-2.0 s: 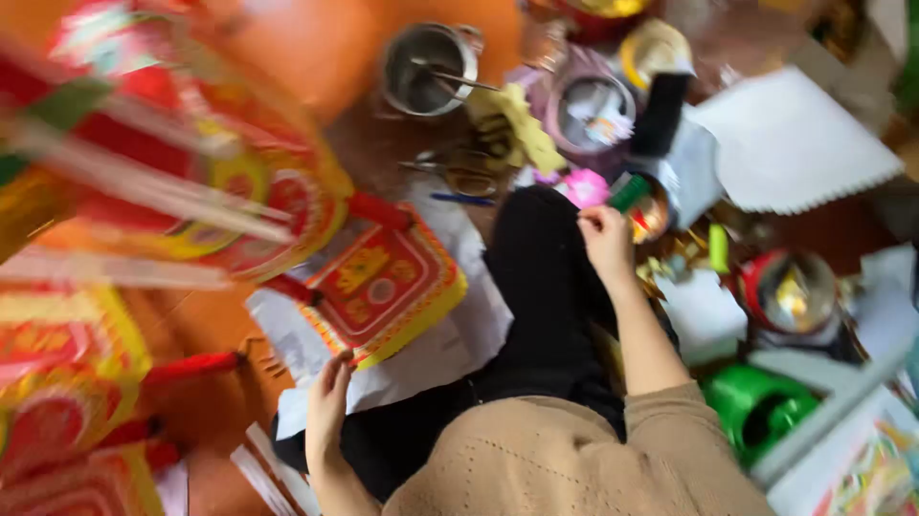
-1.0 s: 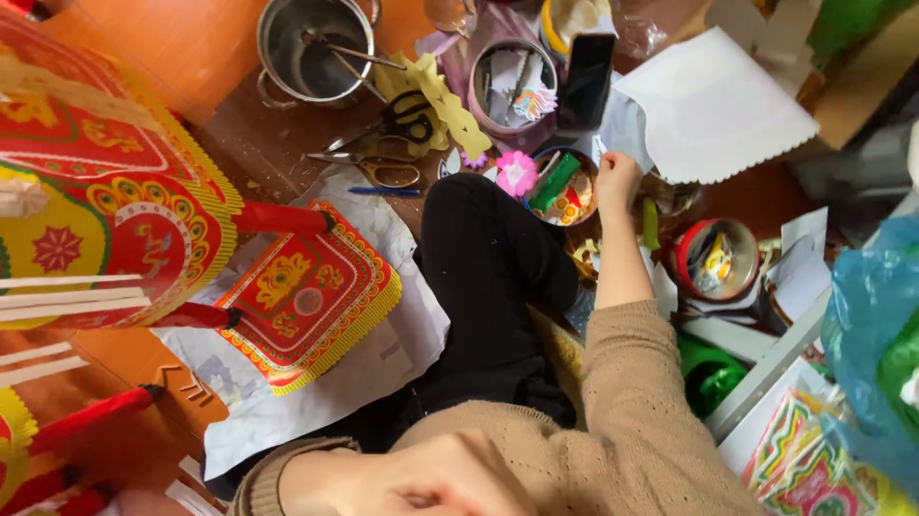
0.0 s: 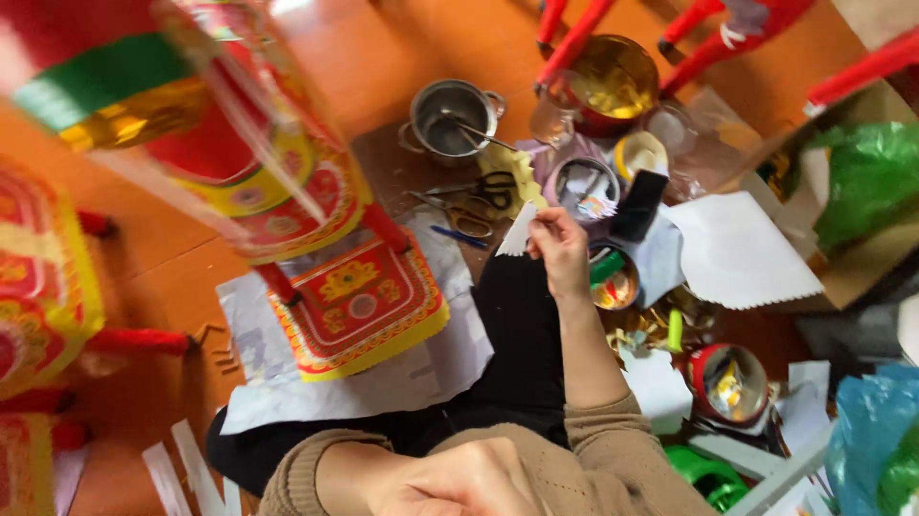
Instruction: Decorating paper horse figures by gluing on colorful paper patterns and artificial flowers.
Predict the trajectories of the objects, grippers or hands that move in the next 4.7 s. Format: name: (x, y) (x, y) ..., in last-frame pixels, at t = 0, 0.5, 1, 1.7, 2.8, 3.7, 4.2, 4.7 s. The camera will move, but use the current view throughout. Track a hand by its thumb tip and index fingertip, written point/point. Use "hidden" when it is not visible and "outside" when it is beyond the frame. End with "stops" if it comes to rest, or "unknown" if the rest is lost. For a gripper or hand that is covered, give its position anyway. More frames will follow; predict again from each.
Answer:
white jagged paper cutout: (517, 234) (379, 319) (377, 322) (391, 304) (413, 301) (487, 345) (567, 304) (361, 273)
left hand: outside (386, 343)/(366, 304) (389, 337)/(364, 301) (406, 323)/(385, 292) (418, 312)/(417, 296) (448, 303)/(451, 280) (460, 306)/(467, 287) (362, 304)/(356, 289)
right hand: (536, 225)/(540, 219) (384, 323)/(380, 322) (378, 318)/(374, 321) (397, 308)/(400, 303) (416, 308)/(418, 311) (485, 334)/(483, 327) (579, 284)/(594, 265) (406, 286)/(370, 212)

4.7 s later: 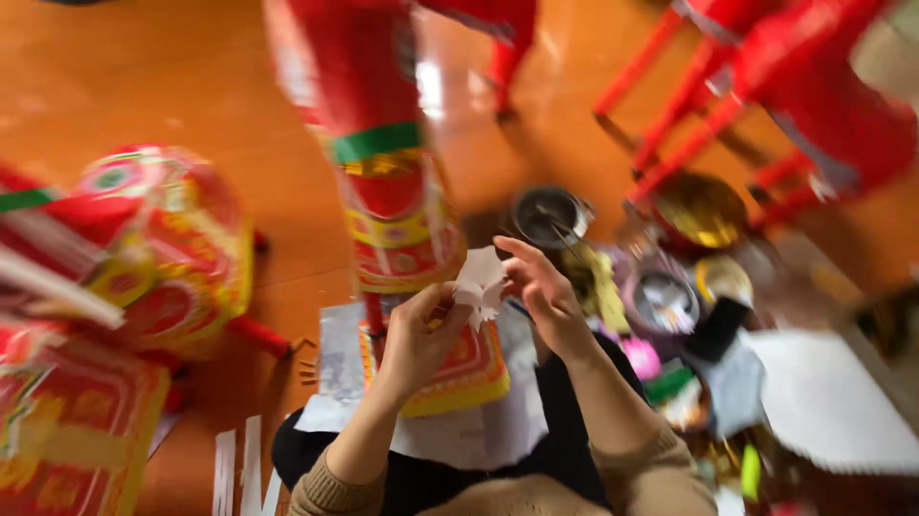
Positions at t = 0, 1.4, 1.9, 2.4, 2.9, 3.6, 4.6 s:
white jagged paper cutout: (480, 282) (340, 45) (354, 51) stops
left hand: (473, 307)/(471, 295) (332, 79)/(314, 28) (339, 78)/(316, 0) (329, 108)/(293, 48) (306, 164)/(329, 126) (300, 157)/(310, 108) (362, 258)/(307, 228)
right hand: (518, 290)/(498, 239) (373, 74)/(366, 34) (390, 18)/outside (401, 149)/(376, 90) (406, 90)/(378, 46) (432, 86)/(402, 61) (546, 315)/(545, 318)

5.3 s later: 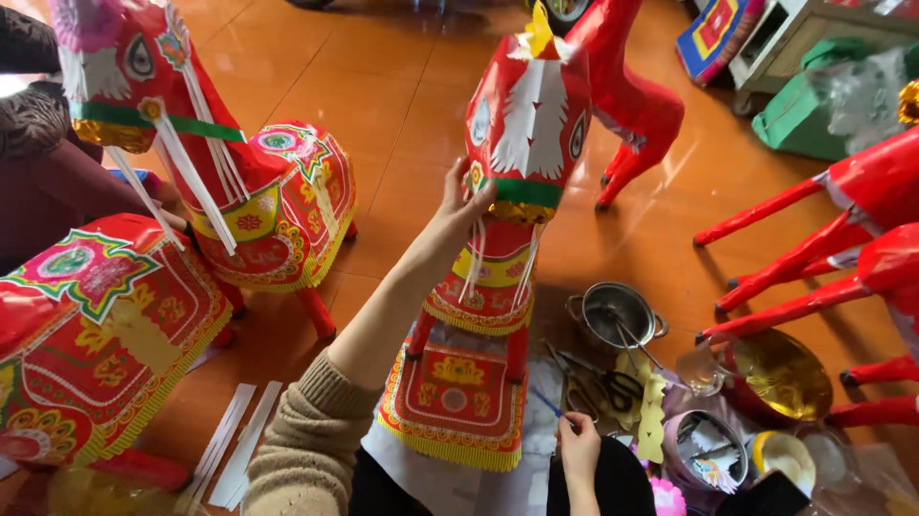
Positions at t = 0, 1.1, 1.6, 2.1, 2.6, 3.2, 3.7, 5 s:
red paper horse with yellow crest: (495, 241) (476, 332) (467, 355) (459, 361) (457, 359) (456, 368) (487, 279) (492, 254)
blue pen: (547, 401) (653, 171) (618, 167) (462, 185) (438, 68) (575, 190) (632, 240) (540, 407)
left hand: (488, 184)/(474, 155) (449, 335)/(426, 240) (438, 363)/(416, 259) (438, 368)/(415, 263) (438, 362)/(416, 258) (436, 369)/(414, 264) (465, 255)/(438, 186) (434, 344)/(430, 339)
right hand: (564, 416)/(566, 413) (784, 159)/(755, 167) (710, 111)/(679, 122) (422, 154)/(426, 149) (365, 96)/(377, 96) (379, 187)/(394, 180) (640, 287)/(642, 276) (516, 361)/(533, 341)

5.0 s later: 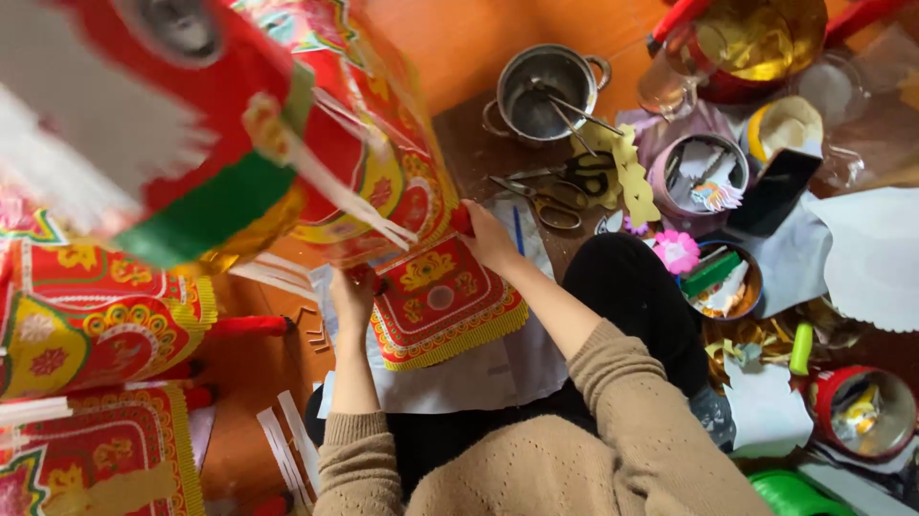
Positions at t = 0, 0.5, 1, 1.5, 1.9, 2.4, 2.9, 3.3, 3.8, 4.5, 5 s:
red paper horse with yellow crest: (330, 158) (331, 156) (333, 185) stops
large pink paper flower: (675, 252) (693, 258) (663, 255) (449, 332) (392, 364) (391, 369) (382, 364) (363, 358) (359, 364) (396, 354) (444, 336)
wooden glue applicator stick: (572, 129) (572, 129) (572, 129) (572, 129) (556, 112) (525, 139) (518, 165) (498, 314) (458, 364) (556, 135) (570, 124)
left hand: (369, 272)/(361, 271) (374, 278)/(361, 273) (395, 346)/(384, 328) (449, 326)/(443, 324) (396, 359)/(395, 339) (397, 358)/(394, 341) (390, 352)/(390, 334) (381, 339)/(381, 322) (372, 347)/(378, 330) (389, 345)/(395, 329) (421, 339)/(424, 327)
right hand: (455, 238)/(459, 203) (637, 238)/(639, 241) (650, 247)/(657, 249) (466, 316)/(464, 304) (570, 145)/(561, 139) (533, 147)/(531, 142) (548, 205)/(539, 187) (545, 358)/(524, 342) (495, 393)/(474, 378) (574, 185)/(574, 168) (651, 230)/(643, 234)

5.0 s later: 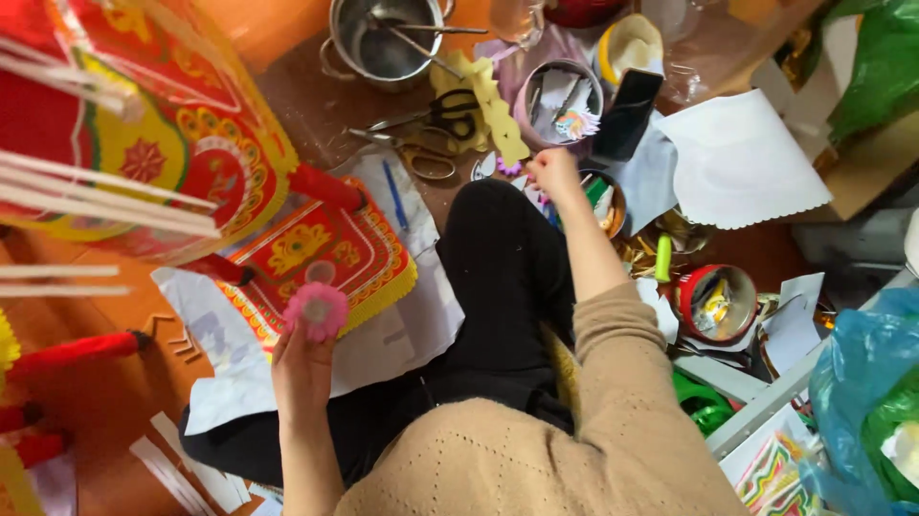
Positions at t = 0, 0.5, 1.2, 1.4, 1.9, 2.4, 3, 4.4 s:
large pink paper flower: (316, 311) (322, 310) (297, 379) (272, 408) (306, 383) (376, 340) (373, 314) (355, 336)
small purple paper flower: (508, 166) (518, 154) (366, 308) (364, 312) (356, 315) (374, 319) (382, 292) (363, 320)
left hand: (301, 320)/(303, 306) (307, 319)/(314, 305) (293, 378)/(316, 359) (274, 402)/(296, 399) (308, 395)/(329, 373) (363, 347)/(379, 351) (369, 331)/(381, 313) (337, 346)/(355, 318)
right hand: (531, 163)/(524, 168) (519, 159)/(518, 155) (356, 296)/(360, 303) (349, 307)/(350, 306) (336, 312)/(334, 290) (367, 284)/(348, 268) (394, 294)/(374, 252) (387, 316)/(359, 291)

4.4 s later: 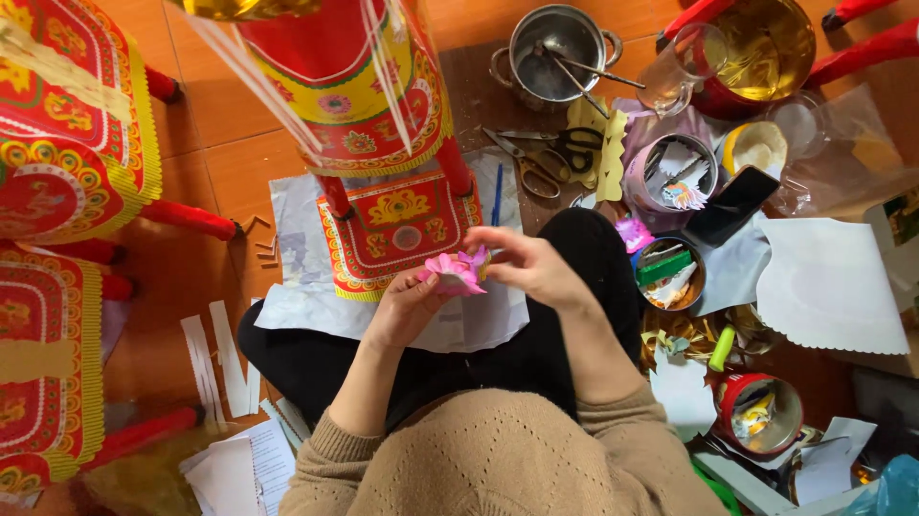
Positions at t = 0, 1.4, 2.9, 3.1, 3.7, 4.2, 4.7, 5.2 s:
large pink paper flower: (454, 274) (453, 267) (418, 253) (410, 256) (420, 258) (405, 255) (412, 247) (401, 239)
small purple paper flower: (468, 262) (465, 263) (414, 247) (406, 252) (416, 254) (406, 254) (411, 244) hidden
left hand: (436, 276)/(457, 260) (445, 276)/(458, 276) (407, 258)/(422, 247) (394, 254)/(416, 247) (414, 260)/(422, 253) (412, 253)/(408, 252) (417, 261)/(393, 228) (398, 238)/(391, 224)
right hand: (488, 268)/(475, 237) (476, 261)/(458, 231) (412, 270)/(417, 268) (410, 252)/(415, 253) (411, 261)/(412, 234) (424, 246)/(423, 241) (419, 251)/(420, 246) (534, 118)/(534, 122)

